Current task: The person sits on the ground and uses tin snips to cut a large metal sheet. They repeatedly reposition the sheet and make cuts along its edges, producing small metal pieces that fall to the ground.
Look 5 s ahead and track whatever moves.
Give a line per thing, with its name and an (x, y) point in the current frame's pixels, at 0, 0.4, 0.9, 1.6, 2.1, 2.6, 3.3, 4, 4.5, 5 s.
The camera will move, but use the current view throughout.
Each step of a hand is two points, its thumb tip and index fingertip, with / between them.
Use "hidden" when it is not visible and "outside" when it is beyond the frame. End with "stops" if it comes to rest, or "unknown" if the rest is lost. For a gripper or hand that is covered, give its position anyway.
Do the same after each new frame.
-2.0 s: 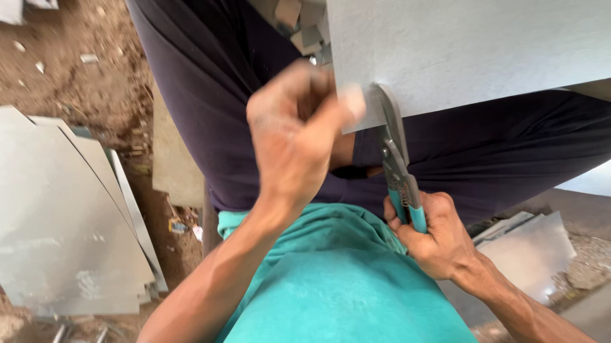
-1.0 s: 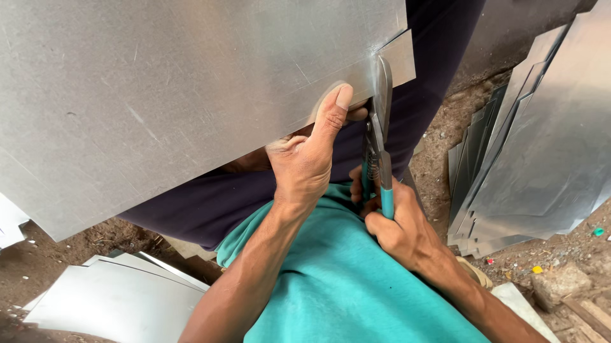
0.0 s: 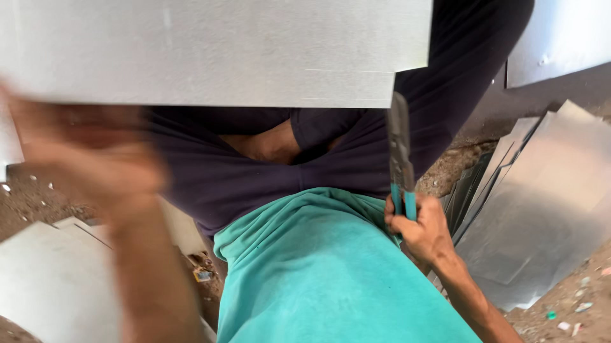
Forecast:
tin snips with teal handles: (400, 160) (356, 151) (329, 133) (375, 164) (391, 119) (396, 115) (382, 131) (301, 138) (301, 134) (319, 127)
large metal sheet: (210, 52) (383, 27) (330, 37) (295, 56) (223, 67) (222, 62) (196, 42) (266, 36) (248, 50) (286, 38)
left hand: (153, 90)/(155, 77) (268, 103)/(275, 94) (258, 101)/(265, 93) (249, 58)/(278, 90) (369, 70)/(371, 62) (376, 61)/(379, 50) (95, 90)/(95, 81) (201, 102)/(208, 90) (201, 109)/(209, 99) (152, 14)/(189, 50)
right hand: (395, 217)/(389, 211) (370, 230)/(345, 203) (342, 215)/(325, 187) (401, 224)/(373, 198) (374, 193)/(363, 153) (379, 172)/(376, 174) (389, 184)/(386, 181) (324, 219)/(299, 185) (323, 205)/(308, 187) (351, 187)/(350, 185)

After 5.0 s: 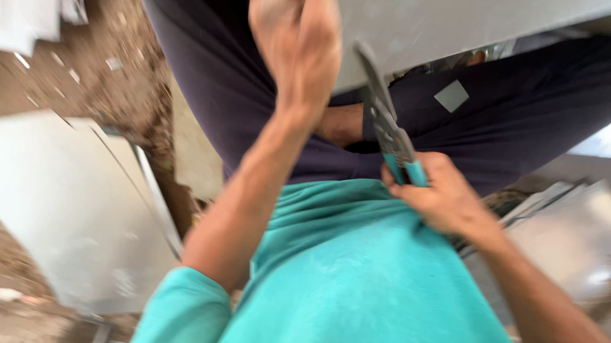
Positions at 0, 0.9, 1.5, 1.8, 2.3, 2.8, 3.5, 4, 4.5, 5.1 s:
tin snips with teal handles: (389, 124) (466, 138) (465, 154) (447, 151) (396, 139) (380, 119) (398, 123) (462, 157) (460, 145) (462, 160)
large metal sheet: (444, 29) (275, 45) (277, 26) (284, 28) (454, 25) (467, 38) (461, 42) (299, 23) (284, 28) outside
left hand: outside/(325, 1) (466, 94)/(462, 83) (537, 74)/(512, 86) (360, 81)/(351, 68) (318, 58)/(325, 53) (322, 66)/(330, 65) outside/(330, 11) (475, 95)/(462, 100) (477, 95)/(469, 88) (527, 75)/(498, 81)
right hand: (401, 192)/(397, 189) (448, 209)/(434, 175) (464, 198)/(460, 191) (438, 203)/(434, 199) (398, 223)/(375, 191) (380, 204)/(359, 159) (416, 197)/(398, 185) (417, 209)/(416, 167) (424, 202)/(416, 172) (451, 210)/(448, 200)

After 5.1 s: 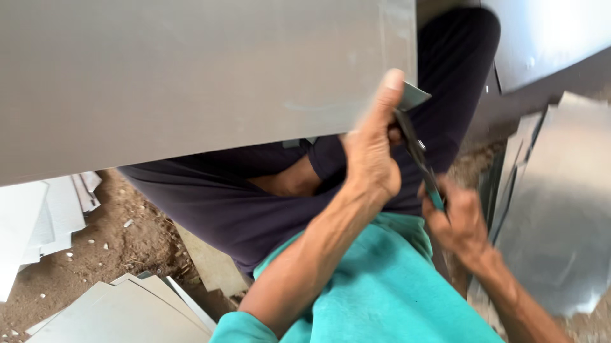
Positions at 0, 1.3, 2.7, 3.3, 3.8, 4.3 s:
tin snips with teal handles: (416, 152) (370, 150) (260, 162) (291, 157) (359, 132) (352, 125)
large metal sheet: (200, 76) (503, 162) stops
large metal sheet: hidden outside (237, 67) (262, 73) (197, 105) (185, 116)
left hand: (388, 83)/(380, 93) (501, 253)/(494, 230) (163, 161)/(170, 156) (117, 101)/(156, 133) (319, 92)/(320, 85) (314, 92)/(314, 81)
right hand: (432, 202)/(426, 194) (370, 200)/(358, 197) (292, 226)/(272, 195) (334, 209)/(317, 204) (357, 208)/(339, 171) (361, 193)/(347, 174)

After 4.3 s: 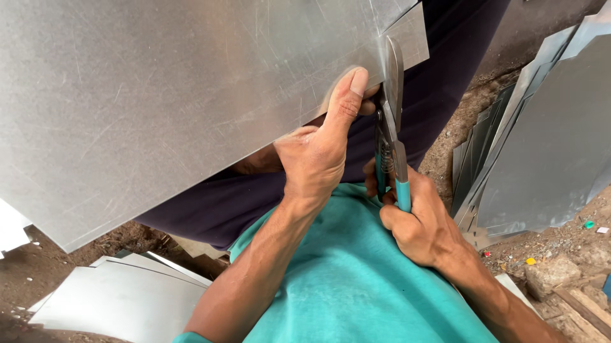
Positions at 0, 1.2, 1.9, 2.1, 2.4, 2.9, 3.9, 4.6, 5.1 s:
tin snips with teal handles: (390, 129) (395, 137) (298, 156) (312, 156) (326, 153) (409, 140) (426, 130) (389, 129) (295, 153)
large metal sheet: (181, 95) (200, 79) (289, 43) (289, 47) (354, 27) (203, 55) (214, 76) (187, 60) (257, 36)
left hand: (358, 92)/(355, 73) outside (199, 141)/(209, 126) (204, 142)/(213, 125) (190, 110)/(200, 108) (322, 81)/(332, 81) (376, 44)/(373, 30) outside (170, 144)/(173, 123)
right hand: (391, 213)/(374, 184) (398, 208)/(389, 203) (317, 247)/(296, 197) (332, 241)/(319, 210) (342, 223)/(336, 218) (389, 219)/(377, 171) (434, 171)/(433, 173) (386, 195)/(378, 191) (324, 236)/(294, 202)

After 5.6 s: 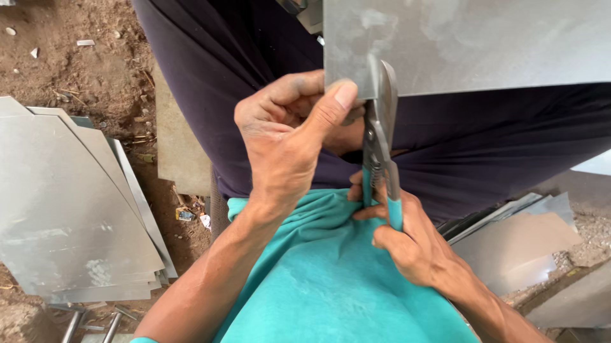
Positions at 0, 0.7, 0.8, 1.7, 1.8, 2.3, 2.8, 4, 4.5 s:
tin snips with teal handles: (379, 146) (389, 141) (401, 149) (452, 135) (451, 137) (457, 140) (477, 148) (407, 133) (409, 134)
large metal sheet: (468, 46) (478, 63) (476, 63) (293, 35) (294, 38) (327, 33) outside (495, 42) (501, 53)
left hand: (344, 95)/(345, 83) outside/(342, 31) outside/(352, 26) (446, 95)/(442, 84) (449, 97)/(445, 83) (498, 97)/(485, 82) (479, 105)/(476, 84) (378, 70)/(379, 60) outside/(388, 7)
right hand: (384, 240)/(357, 183) (391, 218)/(384, 214) (414, 227)/(401, 218) (430, 211)/(416, 166) (429, 211)/(413, 169) (428, 198)/(419, 190) (443, 203)/(435, 192) (406, 215)/(385, 179) (420, 206)/(407, 198)

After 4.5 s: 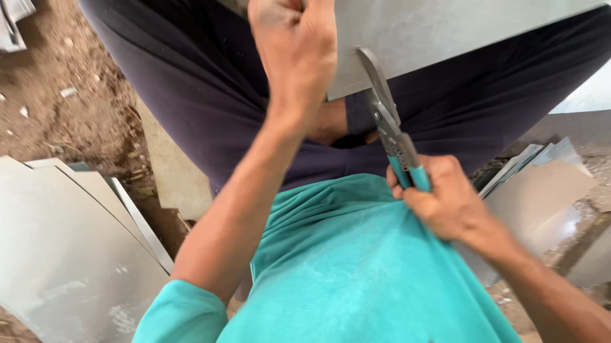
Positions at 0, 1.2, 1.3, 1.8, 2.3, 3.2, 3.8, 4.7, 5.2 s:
tin snips with teal handles: (389, 124) (462, 119) (463, 118) (483, 132) (390, 137) (391, 119) (432, 128) (378, 100) (391, 114)
large metal sheet: (449, 30) (273, 27) (272, 23) outside outside (526, 223) stops
left hand: outside/(319, 12) (466, 76)/(462, 61) (465, 78)/(460, 65) (509, 56)/(497, 57) (447, 106)/(439, 77) outside outside (316, 39)/(322, 31) outside
right hand: (412, 193)/(398, 188) (430, 181)/(419, 166) (426, 170)/(418, 167) (446, 177)/(441, 169) (387, 159)/(387, 153) (384, 179)/(375, 172) (412, 189)/(401, 184) (384, 180)/(367, 157) (418, 182)/(395, 161)

